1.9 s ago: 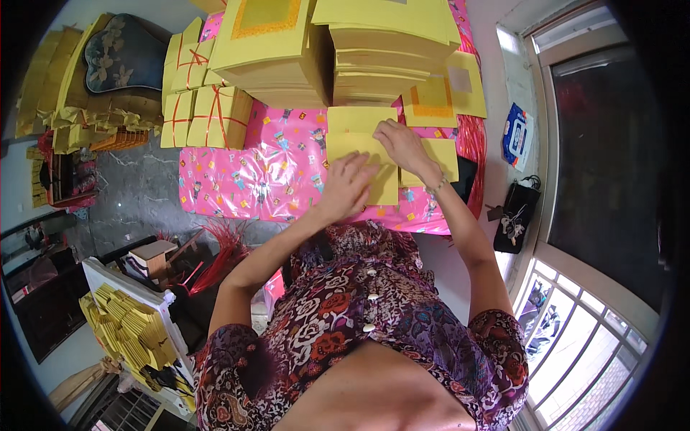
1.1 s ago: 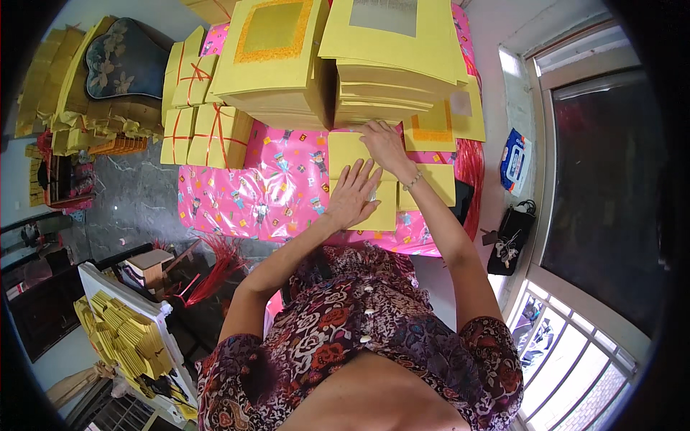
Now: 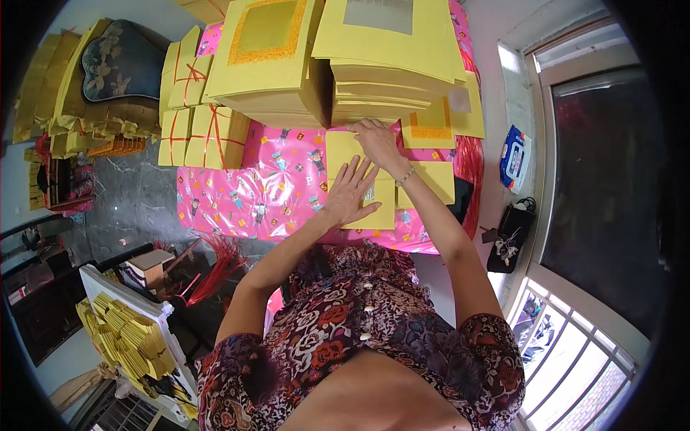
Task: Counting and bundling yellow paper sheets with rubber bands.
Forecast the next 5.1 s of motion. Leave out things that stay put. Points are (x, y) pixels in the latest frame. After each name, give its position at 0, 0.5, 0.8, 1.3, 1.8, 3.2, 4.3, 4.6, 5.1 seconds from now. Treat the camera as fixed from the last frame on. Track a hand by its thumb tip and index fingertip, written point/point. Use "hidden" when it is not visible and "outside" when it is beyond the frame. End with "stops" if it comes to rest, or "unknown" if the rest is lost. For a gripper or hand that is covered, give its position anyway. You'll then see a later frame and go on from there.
yellow paper sheet with silver foil: (360, 155) (362, 157) (361, 156) (361, 153) (363, 150) (418, 180) (425, 179) stops
left hand: (379, 205)/(376, 166) (377, 207)/(372, 166) (356, 209)/(351, 168) (354, 195)/(355, 163) (341, 167)/(352, 147) (360, 229)/(366, 199) (369, 229)/(371, 197) (352, 227)/(353, 199) (346, 213)/(342, 208)
right hand: (357, 138)/(354, 130) (377, 176)/(380, 174) (374, 178)/(380, 174) (372, 181)/(372, 163) (385, 159)/(406, 145) (441, 188)/(439, 177) (388, 151)/(394, 137) (373, 222)/(376, 208) (373, 210)/(377, 207)

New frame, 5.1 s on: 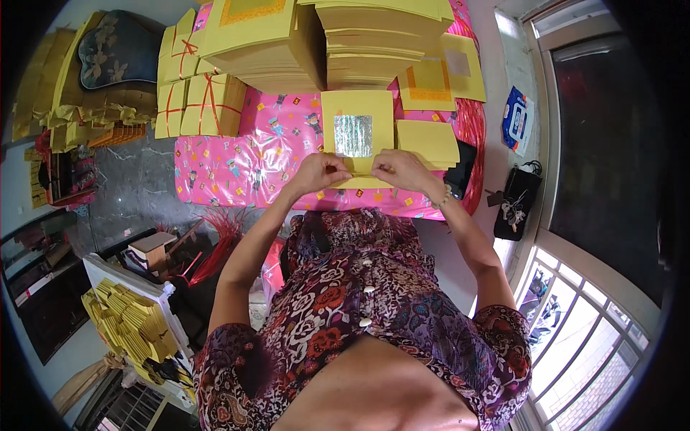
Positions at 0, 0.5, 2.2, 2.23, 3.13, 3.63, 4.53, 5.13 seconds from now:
yellow paper sheet with silver foil: (358, 136) (357, 134) (358, 111) stops
left hand: (347, 179)/(343, 174) (348, 168)/(343, 167) (371, 166)/(373, 132) (372, 165)/(373, 130) (376, 160)/(372, 125) (380, 163)/(371, 125) (352, 168)/(347, 129) (347, 142)/(351, 117)
right hand: (375, 174)/(379, 171) (370, 163)/(377, 163) (371, 98)/(376, 96) (370, 96)/(375, 95) (358, 98)/(355, 92) (362, 99)/(362, 91) (371, 140)/(379, 135) (372, 139)/(371, 126)

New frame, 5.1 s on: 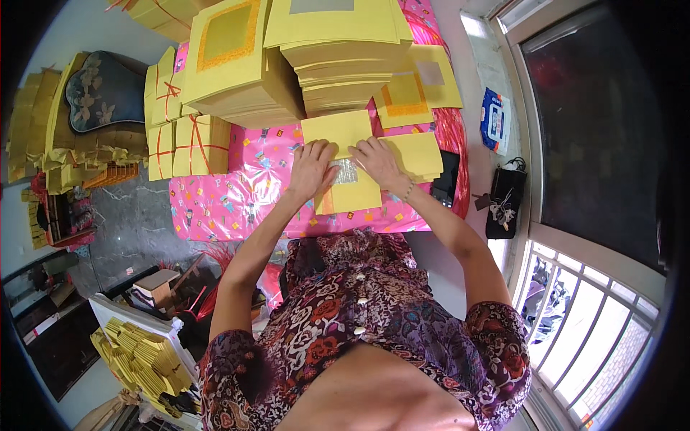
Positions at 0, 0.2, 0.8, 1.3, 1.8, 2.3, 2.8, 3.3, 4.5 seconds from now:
yellow paper sheet with silver foil: (337, 135) (338, 132) (407, 150) (403, 158) stops
yellow paper sheet with silver foil: (344, 173) (344, 173) (344, 173) (344, 173) (344, 173) (344, 173) (344, 173) (344, 173) (329, 167)
left hand: (332, 167)/(333, 143) (325, 156)/(331, 134) (351, 184)/(357, 157) (355, 213)/(355, 187) (350, 213)/(353, 190) (352, 213)/(352, 186) (354, 213)/(353, 186) (351, 212)/(349, 188) (349, 182)/(335, 191)
right hand: (355, 161)/(352, 149) (357, 151)/(361, 133) (432, 158)/(434, 144) (428, 164)/(425, 155) (400, 175)/(400, 163) (395, 159)/(397, 149) (371, 150)/(374, 136) (367, 208)/(368, 195) (359, 179)/(364, 183)

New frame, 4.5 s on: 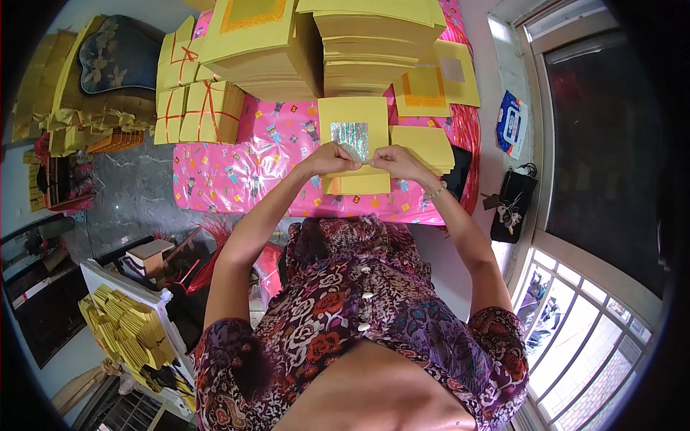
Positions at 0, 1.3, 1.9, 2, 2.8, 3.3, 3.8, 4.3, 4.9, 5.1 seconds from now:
yellow paper sheet with silver foil: (354, 138) (355, 119) (354, 119) (354, 119) (354, 120) (355, 121) (355, 120) (357, 110) (420, 146) (418, 148)
left hand: (361, 165)/(345, 174) (372, 164)/(369, 129) (372, 164)/(369, 129) (372, 164)/(369, 129) (376, 172)/(367, 131) (361, 177)/(354, 135) (351, 174)/(346, 135) (341, 136)/(353, 119) (407, 168)/(420, 150) (402, 176)/(411, 159)
right hand: (371, 163)/(375, 169) (355, 105)/(353, 93) (352, 106)/(348, 98) (352, 106)/(348, 98) (366, 121)/(368, 114) (374, 145)/(377, 141) (365, 147)/(371, 135) (368, 135)/(372, 117) (441, 160)/(448, 143) (436, 166)/(441, 148)

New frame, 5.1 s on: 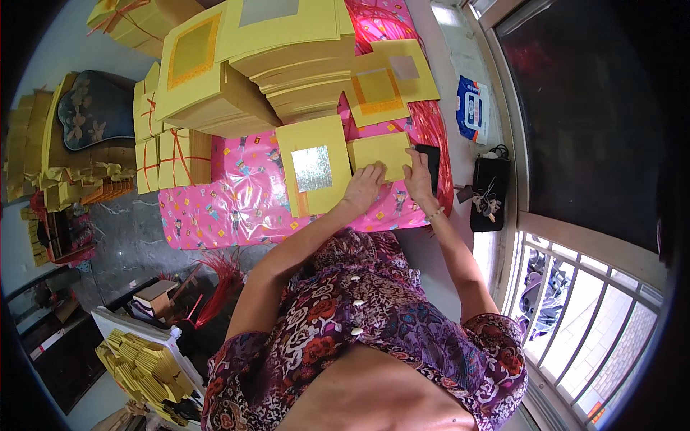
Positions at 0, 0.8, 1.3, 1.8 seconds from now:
left hand: (374, 185)/(380, 166) (364, 191)/(371, 178) (312, 211)/(308, 196) (314, 215)/(312, 195)
right hand: (407, 168)/(408, 149) (388, 173)/(392, 157) (370, 171)/(374, 163) (342, 212)/(336, 191)

